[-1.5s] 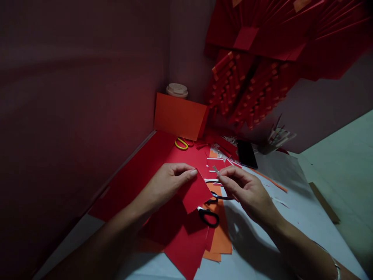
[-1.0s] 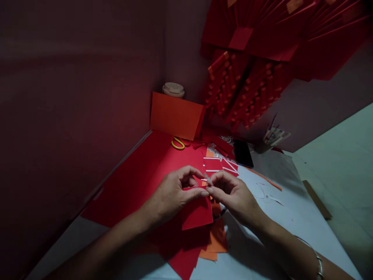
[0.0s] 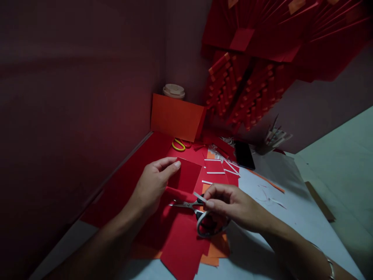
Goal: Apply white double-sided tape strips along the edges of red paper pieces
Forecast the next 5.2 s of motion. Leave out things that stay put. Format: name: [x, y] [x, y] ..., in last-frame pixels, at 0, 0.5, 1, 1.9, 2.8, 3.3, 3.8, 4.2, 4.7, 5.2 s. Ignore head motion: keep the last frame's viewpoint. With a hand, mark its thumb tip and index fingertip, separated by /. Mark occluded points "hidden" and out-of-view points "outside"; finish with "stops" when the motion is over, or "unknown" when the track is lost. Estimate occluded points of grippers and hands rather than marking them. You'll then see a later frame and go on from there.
thin roll of white double-sided tape: [211, 223] [217, 226] [216, 241] [215, 216] [218, 215] [217, 213] [217, 214] [217, 213] [214, 215] [212, 215]
small red paper square: [184, 176] [184, 174] [184, 173] [191, 190] [193, 190] [193, 192] [193, 192] [194, 193] [193, 190] [189, 189]
left hand: [185, 163]/[183, 164] [185, 164]/[181, 165] [183, 163]/[180, 163] [195, 176]/[198, 176] [199, 182]/[205, 176] [201, 185]/[209, 182] [201, 183]/[210, 182] [202, 184]/[212, 182] [196, 181]/[204, 183] [190, 174]/[195, 176]
right hand: [206, 202]/[205, 204] [203, 203]/[199, 205] [200, 212]/[195, 216] [209, 188]/[208, 191] [209, 188]/[206, 189] [209, 189]/[205, 190] [209, 189]/[206, 190] [209, 189]/[205, 191] [208, 191]/[202, 187] [207, 198]/[205, 188]

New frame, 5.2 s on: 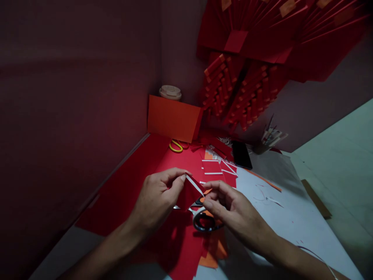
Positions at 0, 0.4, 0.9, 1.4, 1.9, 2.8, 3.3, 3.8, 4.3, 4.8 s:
black-handled scissors: [196, 212] [196, 212] [196, 212] [196, 212] [196, 212] [196, 212] [196, 212] [196, 212] [197, 215] [210, 202]
thin roll of white double-sided tape: [209, 218] [211, 216] [211, 213] [213, 212] [213, 211] [215, 218] [212, 210] [207, 198] [191, 170] [182, 162]
small red paper square: [186, 192] [186, 191] [187, 193] [188, 194] [189, 199] [189, 235] [183, 234] [183, 226] [180, 195] [173, 187]
left hand: [187, 177]/[192, 179] [186, 176]/[191, 179] [186, 174]/[189, 181] [187, 175]/[188, 182] [193, 183]/[191, 184] [203, 215]/[200, 216] [201, 212]/[200, 215] [198, 203]/[194, 207] [183, 170]/[178, 176] [175, 164]/[173, 167]
right hand: [204, 201]/[203, 190] [205, 193]/[206, 210] [207, 195]/[206, 205] [208, 195]/[206, 205] [210, 197]/[208, 206] [208, 212]/[205, 220] [210, 209]/[204, 205] [213, 192]/[210, 191] [206, 219]/[194, 210] [219, 211]/[204, 195]

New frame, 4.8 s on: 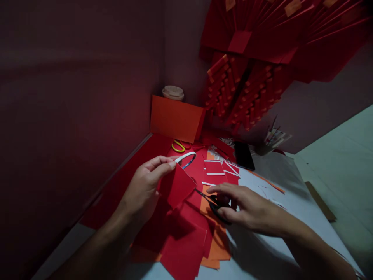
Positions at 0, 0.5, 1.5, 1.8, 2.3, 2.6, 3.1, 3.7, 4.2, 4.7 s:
thin roll of white double-sided tape: [185, 161] [188, 163] [189, 164] [189, 164] [188, 162] [187, 163] [187, 164] [208, 200] [212, 194] [209, 197]
small red paper square: [176, 185] [177, 187] [179, 192] [179, 192] [178, 192] [178, 192] [177, 192] [185, 214] [189, 185] [196, 213]
left hand: [179, 163]/[176, 166] [180, 166]/[176, 171] [183, 168]/[179, 176] [183, 167]/[179, 176] [182, 168]/[180, 176] [182, 168]/[179, 175] [181, 167]/[177, 174] [200, 191]/[197, 196] [190, 173]/[183, 173] [204, 196]/[205, 201]
right hand: [221, 211]/[207, 195] [215, 213]/[203, 197] [209, 209]/[198, 194] [209, 208]/[196, 194] [212, 209]/[198, 194] [213, 208]/[200, 195] [217, 208]/[210, 209] [209, 200]/[200, 194] [210, 194]/[207, 178] [206, 203]/[201, 187]

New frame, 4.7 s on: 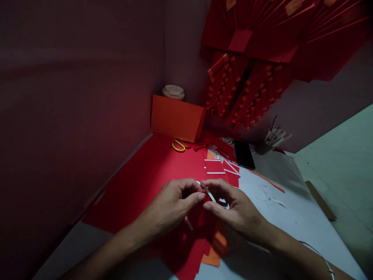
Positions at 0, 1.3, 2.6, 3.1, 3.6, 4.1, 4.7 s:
thin roll of white double-sided tape: [210, 195] [215, 204] [210, 207] [214, 204] [215, 205] [216, 202] [217, 205]
small red paper square: [197, 211] [195, 202] [190, 196] [190, 192] [190, 193] [191, 193] [192, 206]
left hand: [204, 194]/[206, 199] [206, 188]/[211, 185] [195, 182]/[199, 185] [192, 178]/[194, 181] [193, 178]/[193, 181] [195, 177]/[193, 181] [199, 194]/[197, 197]
right hand: [207, 201]/[201, 185] [209, 195]/[202, 194] [208, 196]/[205, 199] [209, 193]/[210, 197] [211, 192]/[211, 195] [211, 191]/[209, 190] [210, 201]/[209, 206]

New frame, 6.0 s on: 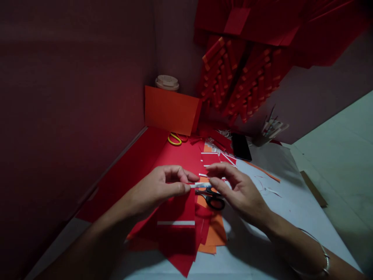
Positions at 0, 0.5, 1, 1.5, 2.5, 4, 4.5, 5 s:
black-handled scissors: [206, 196] [204, 196] [211, 186] [201, 191] [202, 184] [192, 194] stops
thin roll of white double-sided tape: [203, 185] [191, 162] [177, 148] [185, 155] [183, 155] [186, 161] [185, 159] [184, 162]
small red paper square: [177, 206] [172, 187] [160, 176] [169, 185] [168, 185] [211, 162] stops
small red paper square: hidden [182, 236] [182, 236] [182, 236] [182, 236] [182, 236] [182, 230] [180, 228]
left hand: [192, 186]/[186, 188] [179, 164]/[173, 168] [166, 154]/[160, 157] [175, 162]/[169, 166] [174, 161]/[170, 167] [178, 161]/[174, 160] [176, 160]/[172, 158] [177, 162]/[175, 157]
right hand: [211, 180]/[207, 175] [216, 200]/[206, 195] [215, 195]/[204, 181] [205, 199]/[195, 188] [208, 190]/[198, 184] [207, 182]/[209, 178] [183, 273]/[189, 232] [189, 225]/[194, 223]

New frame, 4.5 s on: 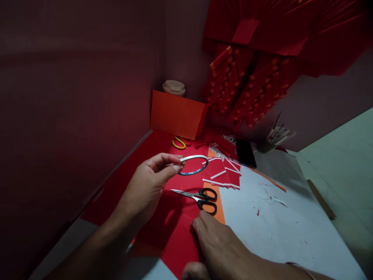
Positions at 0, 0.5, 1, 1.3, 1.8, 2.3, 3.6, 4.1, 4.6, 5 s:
thin roll of white double-sided tape: [192, 165] [192, 168] [198, 174] [200, 175] [197, 165] [194, 171] [199, 172] [197, 169] [214, 165] [204, 179]
small red paper square: [186, 238] [186, 237] [180, 193] [184, 191] [177, 193] [179, 201] [179, 186] [187, 196] [182, 168] [185, 169]
left hand: [183, 165]/[179, 163] [185, 167]/[182, 162] [190, 169]/[188, 172] [188, 166]/[183, 174] [182, 167]/[181, 165] [189, 172]/[189, 176] [181, 164]/[181, 159] [193, 176]/[189, 166] [178, 159]/[180, 158] [181, 163]/[184, 163]
right hand: outside/[193, 240] [194, 233]/[199, 231] [193, 185]/[196, 186] [206, 170]/[198, 172] [203, 169]/[203, 171] [197, 181]/[195, 183] [202, 169]/[201, 172] [196, 176]/[201, 173] [209, 160]/[206, 161] [200, 174]/[195, 174]

